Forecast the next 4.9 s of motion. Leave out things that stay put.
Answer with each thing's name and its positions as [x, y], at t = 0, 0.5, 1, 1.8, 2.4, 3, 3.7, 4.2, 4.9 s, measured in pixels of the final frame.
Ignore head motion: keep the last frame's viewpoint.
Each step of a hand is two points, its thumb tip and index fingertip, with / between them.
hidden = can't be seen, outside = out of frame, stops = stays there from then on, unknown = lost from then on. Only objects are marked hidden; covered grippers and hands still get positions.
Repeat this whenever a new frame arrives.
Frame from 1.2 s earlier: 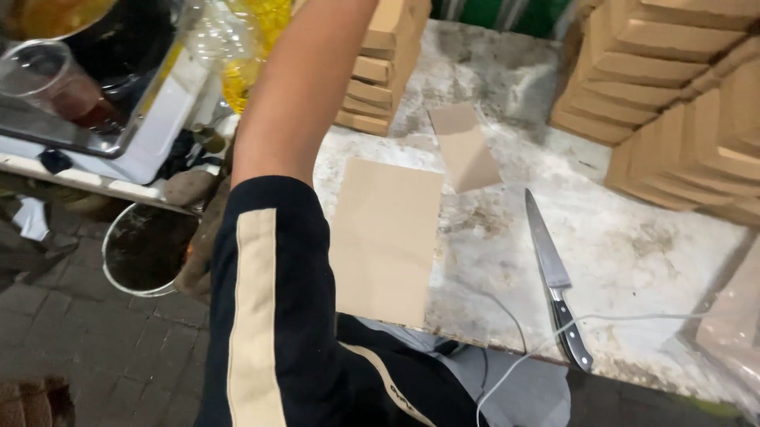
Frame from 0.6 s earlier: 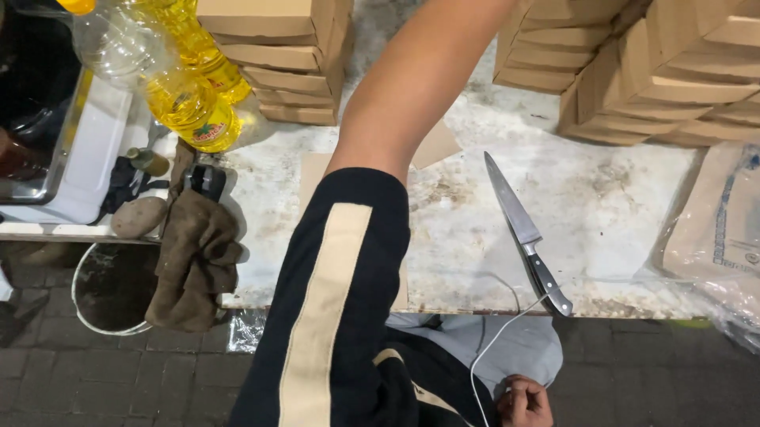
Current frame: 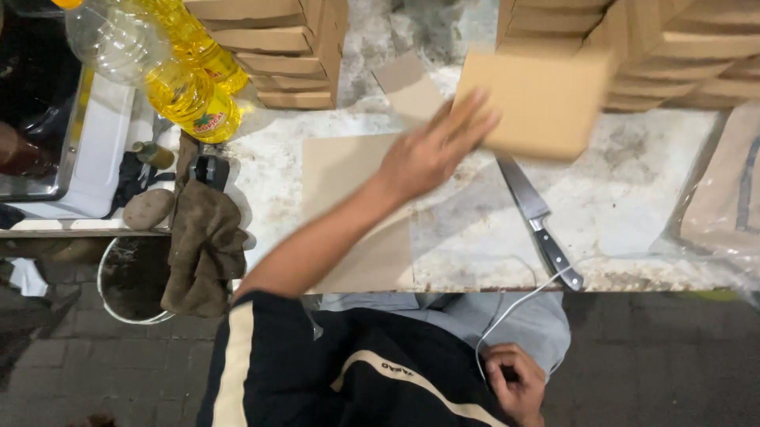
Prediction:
brown cardboard clamshell box: [531, 103] [467, 215] [476, 206] [467, 198] [459, 200] [472, 191] stops
small brown paper liner: [410, 89] [410, 89] [410, 89] [421, 92] [411, 96] [413, 138] [480, 224] [532, 295] [548, 232]
left hand: [444, 130]/[493, 114] [437, 233]/[451, 219] [447, 144]/[457, 138] [430, 128]/[416, 99] [401, 131]/[419, 123] [386, 139]/[384, 120] [416, 203]/[422, 180] [556, 274]/[557, 274] [537, 198]/[543, 193]
right hand: [494, 359]/[492, 366] [481, 263]/[527, 236] [484, 253]/[506, 233] [487, 257]/[507, 239] [485, 259]/[508, 239] [515, 249]/[526, 227] [527, 251]/[531, 238] [546, 281]/[550, 283] [574, 300]/[576, 302]

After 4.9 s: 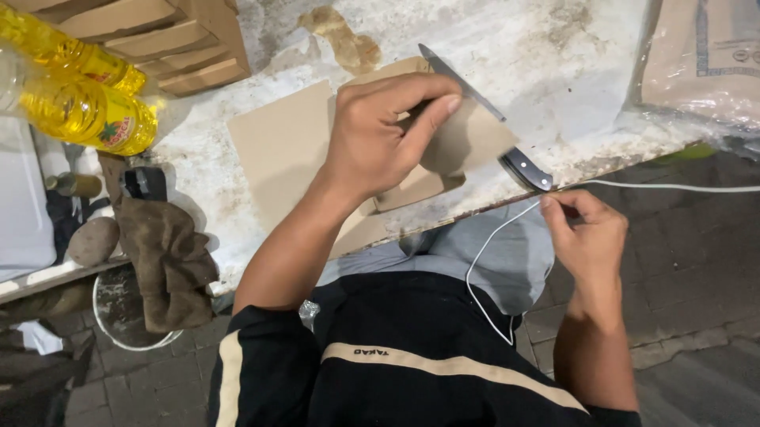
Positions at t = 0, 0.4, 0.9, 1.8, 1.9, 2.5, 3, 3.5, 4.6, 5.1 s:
brown cardboard clamshell box: [410, 166] [410, 166] [410, 166] [377, 137] [378, 135] [380, 135] [382, 150] [386, 169] [309, 191] hidden
small brown paper liner: [467, 136] [429, 145] [444, 170] [408, 170] [408, 168] [408, 167] [408, 167] hidden hidden hidden
left hand: [454, 102]/[460, 94] [494, 219]/[494, 206] [392, 172]/[354, 136] [395, 215]/[375, 205] [394, 217]/[377, 203] [336, 113]/[321, 107] [349, 157]/[343, 114] [371, 201]/[387, 185] [367, 188]/[369, 176] outside
right hand: [545, 199]/[549, 201] [545, 205]/[503, 197] [494, 160]/[506, 139] [454, 169]/[455, 162] [454, 169]/[456, 164] [440, 201]/[479, 135] [439, 192]/[485, 142] [442, 189]/[485, 144] [422, 198]/[427, 153] [452, 317]/[434, 293]

